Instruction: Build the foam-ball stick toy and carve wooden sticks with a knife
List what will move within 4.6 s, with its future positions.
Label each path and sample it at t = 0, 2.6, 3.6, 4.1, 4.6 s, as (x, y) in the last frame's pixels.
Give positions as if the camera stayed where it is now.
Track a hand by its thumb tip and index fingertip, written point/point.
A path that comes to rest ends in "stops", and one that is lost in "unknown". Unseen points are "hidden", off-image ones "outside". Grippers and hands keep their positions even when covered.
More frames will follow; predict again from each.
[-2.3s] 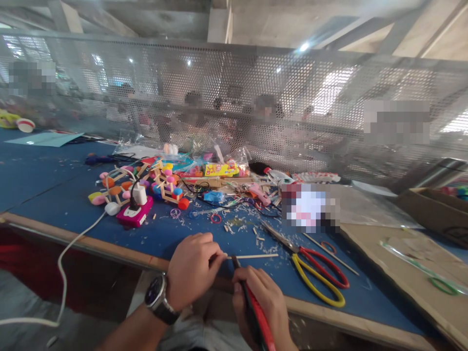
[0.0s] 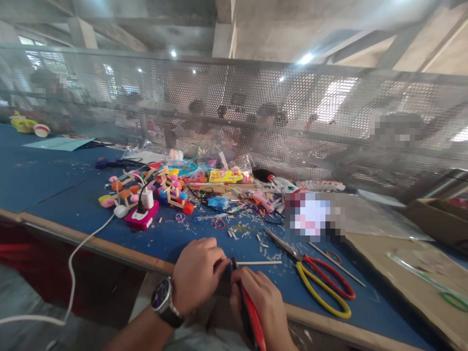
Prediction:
red utility knife: (250, 309) (245, 302) (243, 298) (245, 303) (246, 312)
left hand: (225, 258)/(223, 267) (177, 312)/(188, 320) (208, 249)/(218, 245) (222, 255)/(225, 266) (213, 262)/(225, 254)

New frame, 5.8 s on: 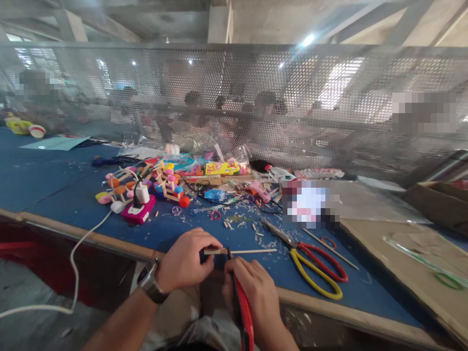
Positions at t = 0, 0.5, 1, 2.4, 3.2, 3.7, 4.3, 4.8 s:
red utility knife: (242, 301) (242, 302) (243, 303) (247, 302) (241, 303) (242, 307) (242, 302) (246, 228)
left hand: (210, 254)/(221, 253) (219, 251)/(221, 253) (220, 251)/(220, 253) (216, 251)/(226, 258) stops
right hand: (234, 271)/(227, 281) (234, 272)/(227, 280) (235, 272)/(228, 280) (233, 271)/(228, 278) (233, 271)/(227, 281) (233, 272)/(227, 282) (233, 273)/(227, 282) (259, 229)/(253, 216)

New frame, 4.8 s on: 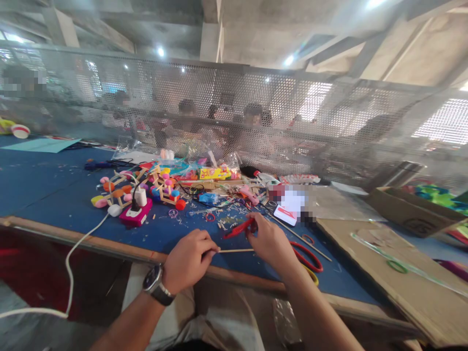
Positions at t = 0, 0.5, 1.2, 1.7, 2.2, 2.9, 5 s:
long wooden stick: (235, 251) (235, 254) (235, 253) (240, 260) (245, 249) (223, 216) (262, 228)
red and yellow scissors: (301, 257) (301, 257) (301, 257) (301, 257) (293, 251) (288, 256) (301, 287)
left hand: (209, 250)/(218, 254) (211, 250)/(214, 256) (211, 248)/(214, 254) (208, 250)/(211, 259) (202, 245)/(209, 244) (215, 250)/(222, 247) (252, 278)/(238, 278)
right hand: (250, 230)/(245, 218) (282, 237)/(276, 231) (291, 254)/(286, 245) (295, 254)/(289, 248) (302, 256)/(294, 245) (296, 262)/(288, 249) (316, 314)/(273, 285)

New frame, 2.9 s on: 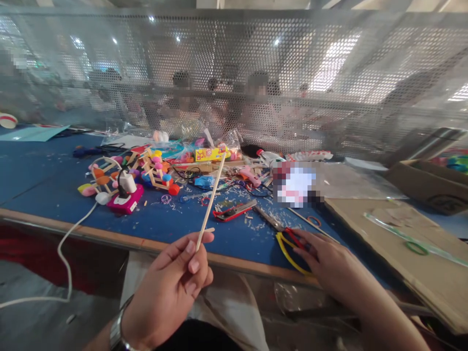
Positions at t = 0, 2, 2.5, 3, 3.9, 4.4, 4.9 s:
long wooden stick: (211, 203) (254, 215) (258, 232) (268, 242) (269, 242) (268, 242) (278, 245)
red and yellow scissors: (287, 241) (296, 285) (283, 298) (272, 311) (267, 303) (267, 306) (265, 312)
left hand: (200, 241)/(211, 236) (239, 274)/(226, 270) (243, 273)/(231, 274) (245, 277)/(235, 277) (243, 276)/(236, 280) (239, 279)/(230, 286) (234, 280)/(225, 286)
right hand: (296, 244)/(288, 231) (314, 301)/(269, 270) unknown

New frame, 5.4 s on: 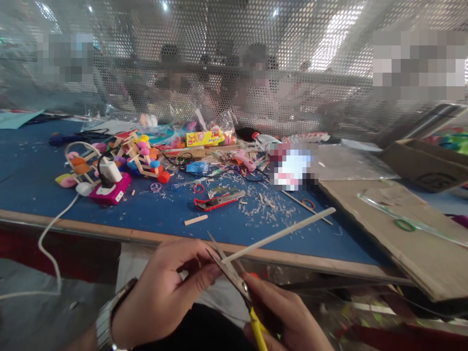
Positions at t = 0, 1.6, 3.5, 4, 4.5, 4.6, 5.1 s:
long wooden stick: (276, 236) (271, 256) (246, 200) (231, 181) (181, 149) (176, 136) (224, 103)
red and yellow scissors: (249, 304) (244, 314) hidden hidden (203, 205) (202, 191) (221, 169)
left hand: (223, 263)/(223, 275) (228, 280)/(224, 296) (197, 222)/(207, 244) (180, 197)/(191, 218) (161, 166)/(179, 188) (161, 154)/(178, 175) (203, 122)/(207, 144)
right hand: (250, 330)/(227, 279) (233, 332)/(231, 316) unknown

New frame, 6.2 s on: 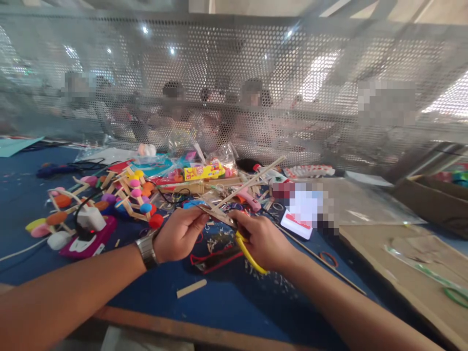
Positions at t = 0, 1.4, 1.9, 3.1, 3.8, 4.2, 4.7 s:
long wooden stick: (249, 183) (253, 194) (250, 187) (256, 184) stops
left hand: (213, 214)/(207, 234) (215, 221)/(221, 232) (215, 220)/(221, 231) (216, 219)/(221, 229) (217, 219)/(217, 231) (215, 218)/(216, 232) (217, 218)/(223, 225)
right hand: (243, 238)/(223, 223) (241, 242)/(230, 230) (232, 238)/(222, 219) (236, 240)/(223, 224) stops

